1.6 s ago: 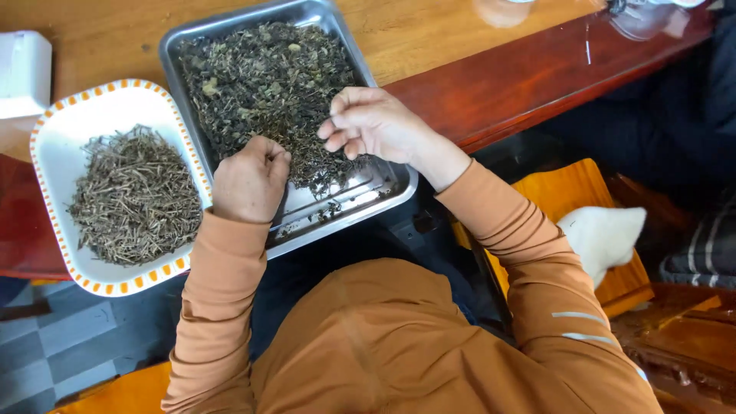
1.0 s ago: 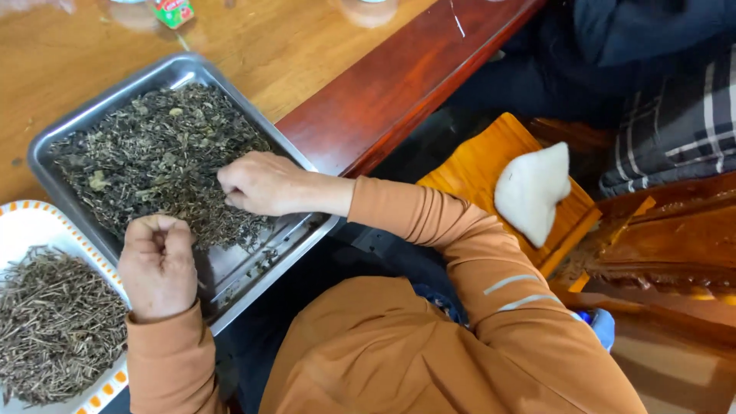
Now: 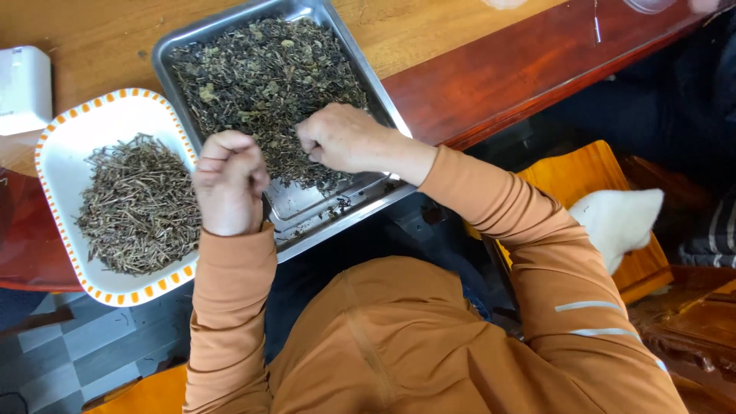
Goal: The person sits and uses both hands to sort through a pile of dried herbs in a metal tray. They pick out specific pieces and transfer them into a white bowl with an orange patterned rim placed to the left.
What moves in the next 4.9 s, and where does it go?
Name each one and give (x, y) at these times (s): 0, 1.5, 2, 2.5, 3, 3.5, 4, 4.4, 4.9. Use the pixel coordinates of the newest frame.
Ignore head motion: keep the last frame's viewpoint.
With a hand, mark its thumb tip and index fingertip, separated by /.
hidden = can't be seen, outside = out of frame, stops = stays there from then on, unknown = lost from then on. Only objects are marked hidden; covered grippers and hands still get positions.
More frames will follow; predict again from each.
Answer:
left hand: (256, 149)/(249, 142) (318, 188)/(323, 185) (266, 129)/(266, 134) (275, 141)/(271, 140) (262, 118)/(265, 128) (258, 128)/(258, 128) (263, 133)/(273, 127) (295, 142)/(294, 139) (293, 145)/(292, 137)
right hand: (311, 158)/(307, 156) (285, 112)/(284, 129) (323, 125)/(321, 126) (326, 128)/(323, 129) (322, 135)/(315, 139) (311, 148)/(309, 150) (319, 111)/(325, 118) (326, 108)/(319, 114) (313, 136)/(313, 130)

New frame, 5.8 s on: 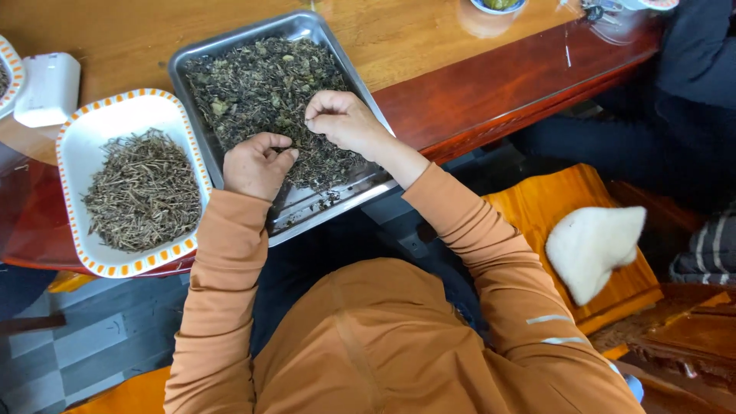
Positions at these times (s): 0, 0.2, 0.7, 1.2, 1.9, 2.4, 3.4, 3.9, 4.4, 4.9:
small bunch of dried herb stems: (277, 149) (279, 148) (282, 146) (281, 152) (284, 159) (286, 153) (282, 154) (288, 159) stops
left hand: (293, 154)/(288, 144) (298, 156)/(290, 145) (295, 151)/(291, 132) (291, 158)/(288, 144) (295, 166)/(290, 148) (296, 161)/(290, 144) (303, 166)/(296, 142) (295, 162)/(291, 146) (309, 172)/(302, 154) (298, 168)/(295, 154)
right hand: (309, 125)/(306, 118) (309, 125)/(307, 118) (298, 137)/(296, 137) (319, 133)/(316, 128) (316, 153)/(317, 151) (305, 135)/(308, 137) (299, 142)/(305, 150) (312, 127)/(298, 133) (317, 106)/(302, 116) (308, 146)/(310, 140)

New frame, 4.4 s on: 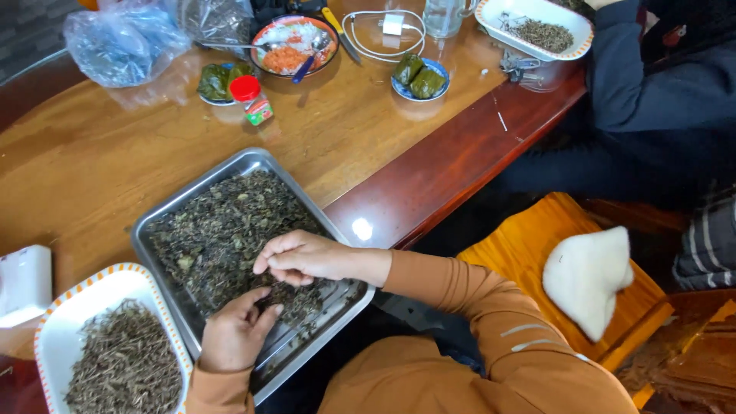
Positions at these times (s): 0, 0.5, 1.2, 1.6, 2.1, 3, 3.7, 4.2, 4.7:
small bunch of dried herb stems: (262, 304) (261, 293) hidden hidden hidden (217, 316) hidden hidden hidden
left hand: (278, 309)/(269, 290) (270, 297)/(265, 284) (255, 290)/(253, 292) (233, 288)/(237, 290) (221, 297)/(229, 304) (233, 290)/(234, 292) (204, 305)/(218, 302) stops
right hand: (267, 263)/(256, 273) (273, 283)/(274, 274) (262, 271)/(263, 273) (251, 264)/(257, 265) (281, 282)/(278, 276) (247, 275)/(244, 281) (253, 269)/(247, 264) (255, 298)/(254, 295) (251, 272)/(256, 280)

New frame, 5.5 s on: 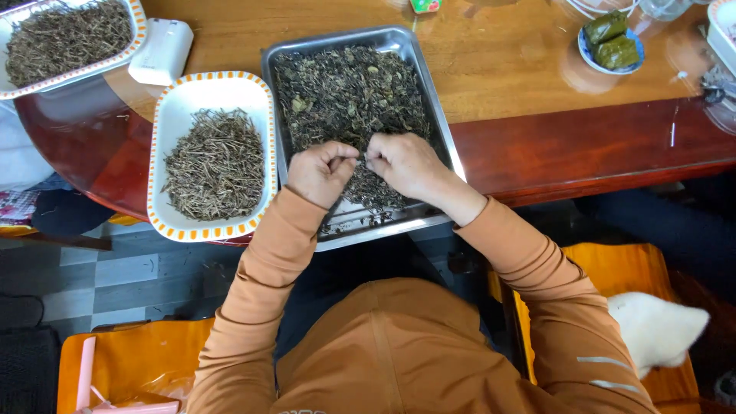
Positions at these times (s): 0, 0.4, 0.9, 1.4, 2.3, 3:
left hand: (353, 162)/(356, 155) (357, 164)/(363, 159) (356, 171)/(358, 169) (350, 139)/(356, 145) (339, 132)/(343, 153) (350, 154)/(347, 148)
right hand: (369, 166)/(371, 161) (386, 137)/(387, 141) (394, 141)/(386, 144) (376, 151)/(371, 150) (367, 162)/(374, 162) (380, 143)/(376, 150)

